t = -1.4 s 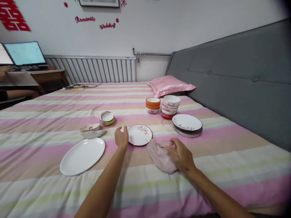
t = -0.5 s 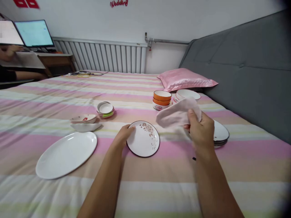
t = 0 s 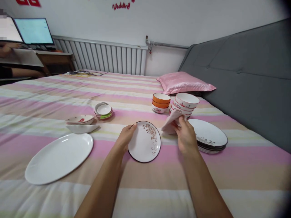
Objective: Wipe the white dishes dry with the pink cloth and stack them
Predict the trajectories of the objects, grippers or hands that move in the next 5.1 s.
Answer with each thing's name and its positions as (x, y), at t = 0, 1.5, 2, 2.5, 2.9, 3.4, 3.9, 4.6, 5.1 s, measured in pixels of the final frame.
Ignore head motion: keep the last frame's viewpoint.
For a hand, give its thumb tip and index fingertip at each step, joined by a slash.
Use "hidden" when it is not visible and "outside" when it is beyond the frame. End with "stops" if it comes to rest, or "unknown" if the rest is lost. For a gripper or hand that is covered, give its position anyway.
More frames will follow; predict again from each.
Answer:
small white floral plate with dark rim: (144, 142) (151, 132) (152, 132) (151, 133) (147, 132) (144, 131) (145, 132) (155, 145) (154, 143)
pink cloth: (173, 122) hidden hidden (171, 142) (166, 147) (170, 139) (176, 141) (165, 143) (164, 140)
left hand: (138, 123)/(139, 127) (141, 118)/(142, 121) (141, 118)/(143, 121) (140, 118)/(141, 120) (138, 118)/(139, 121) (134, 118)/(136, 121) (132, 118)/(134, 120) (150, 125)/(151, 131) (147, 124)/(149, 129)

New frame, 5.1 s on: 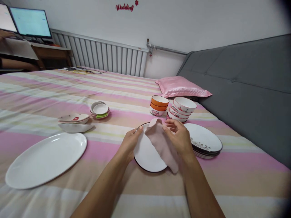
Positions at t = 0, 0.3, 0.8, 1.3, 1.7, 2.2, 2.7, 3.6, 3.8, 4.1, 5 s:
small white floral plate with dark rim: (152, 147) (150, 143) (150, 150) (151, 161) (149, 149) (149, 135) (143, 128) (152, 137) (149, 141) (150, 139) (150, 139)
pink cloth: (162, 144) (158, 138) (156, 139) (155, 146) (156, 140) (157, 134) (155, 134) (162, 131) (158, 134) (157, 132) (161, 137)
left hand: (146, 126)/(147, 132) (141, 125)/(144, 128) (145, 127)/(147, 130) (150, 134)/(151, 141) (145, 126)/(148, 129) (137, 119)/(139, 121) (127, 120)/(131, 118) (138, 119)/(145, 122) (143, 125)/(146, 126) (141, 121)/(143, 126) (142, 122)/(145, 125)
right hand: (164, 127)/(165, 122) (160, 129)/(161, 129) (159, 128)/(161, 135) (152, 135)/(153, 138) (157, 129)/(162, 135) (163, 123)/(162, 129) (160, 126)/(158, 126) (166, 121)/(162, 120) (161, 123)/(159, 126) (162, 122)/(159, 121) (163, 124)/(162, 121)

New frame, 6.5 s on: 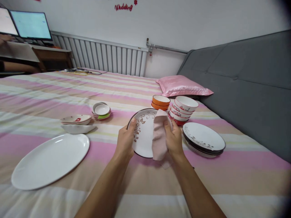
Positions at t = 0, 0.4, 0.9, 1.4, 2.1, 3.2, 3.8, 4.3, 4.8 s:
small white floral plate with dark rim: (149, 133) (146, 130) (144, 126) (145, 125) (151, 145) (145, 127) (145, 126) (152, 129) (149, 154)
pink cloth: (160, 136) (159, 135) (154, 137) (153, 139) (169, 142) (156, 140) (154, 142) (167, 137) (165, 146)
left hand: (137, 119)/(140, 123) (133, 118)/(136, 120) (127, 120)/(132, 119) (128, 120)/(134, 117) (140, 122)/(146, 126) (130, 119)/(135, 120) (128, 128)/(137, 126) (132, 116)/(142, 116) (142, 127)/(146, 129)
right hand: (166, 121)/(163, 119) (166, 122)/(162, 122) (163, 125)/(158, 124) (159, 128)/(152, 130) (163, 127)/(158, 130) (161, 124)/(155, 125) (160, 130)/(151, 129) (164, 122)/(161, 121) (157, 133)/(154, 134)

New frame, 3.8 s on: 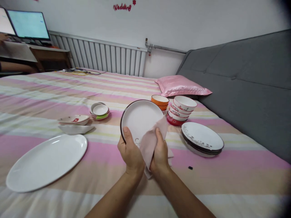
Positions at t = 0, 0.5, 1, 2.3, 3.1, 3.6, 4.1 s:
small white floral plate with dark rim: (143, 126) (150, 129) (147, 154) (142, 130) (136, 123) (132, 123) (140, 129)
pink cloth: (152, 142) (165, 137) (164, 146) (157, 139) (147, 145) (148, 143) (155, 145)
left hand: (125, 128)/(135, 127) (130, 116)/(140, 116) (139, 128)/(144, 129) (128, 117)/(133, 118) (118, 116)/(125, 115) (114, 116)/(121, 115) (125, 121)/(131, 121)
right hand: (158, 130)/(149, 129) (162, 122)/(159, 121) (155, 133)/(153, 134) (157, 123)/(154, 124) (144, 130)/(140, 130) (153, 126)/(147, 128) (159, 123)/(154, 127)

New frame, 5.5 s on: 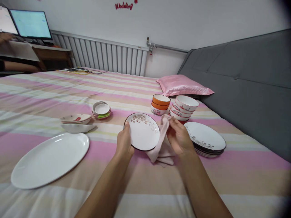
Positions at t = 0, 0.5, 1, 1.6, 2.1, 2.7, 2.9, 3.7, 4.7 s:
small white floral plate with dark rim: (142, 131) (151, 140) (149, 137) (153, 137) (150, 136) (138, 129) (138, 128) (146, 133) (151, 135)
pink cloth: (161, 144) (159, 144) (152, 138) (156, 134) (155, 135) (150, 133) (150, 133) (151, 131) (154, 135)
left hand: (129, 122)/(133, 124) (142, 126)/(147, 129) (138, 124)/(142, 123) (142, 122)/(145, 121) (140, 121)/(144, 123) (126, 117)/(130, 118) (126, 116)/(130, 118) (136, 121)/(141, 120) (138, 122)/(142, 120)
right hand: (170, 119)/(168, 117) (157, 124)/(155, 122) (148, 136)/(143, 131) (142, 138)/(144, 120) (145, 134)/(151, 118) (143, 141)/(143, 125) (143, 142)/(142, 124) (142, 139)/(145, 122) (137, 142)/(141, 122)

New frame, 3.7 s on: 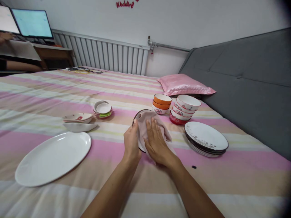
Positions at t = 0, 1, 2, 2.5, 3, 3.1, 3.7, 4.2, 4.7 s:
small white floral plate with dark rim: (148, 132) (153, 134) (145, 131) (154, 135) (158, 140) (157, 139) (144, 130) (137, 126) (147, 134)
pink cloth: (153, 130) (156, 134) (152, 130) (157, 138) (158, 142) (158, 142) (154, 140) (155, 143) (161, 144)
left hand: (138, 120)/(143, 119) (140, 121)/(144, 119) (130, 117)/(135, 117) (140, 121)/(145, 122) (145, 123)/(151, 125) (143, 122)/(150, 126) (129, 117)/(136, 118) (121, 114)/(129, 112) (134, 116)/(141, 117)
right hand: (144, 138)/(147, 121) (139, 141)/(143, 121) (136, 143)/(132, 127) (144, 133)/(146, 119) (149, 131)/(146, 127) (146, 132)/(144, 130) (139, 145)/(135, 146) (147, 135)/(145, 135) (163, 123)/(161, 120)

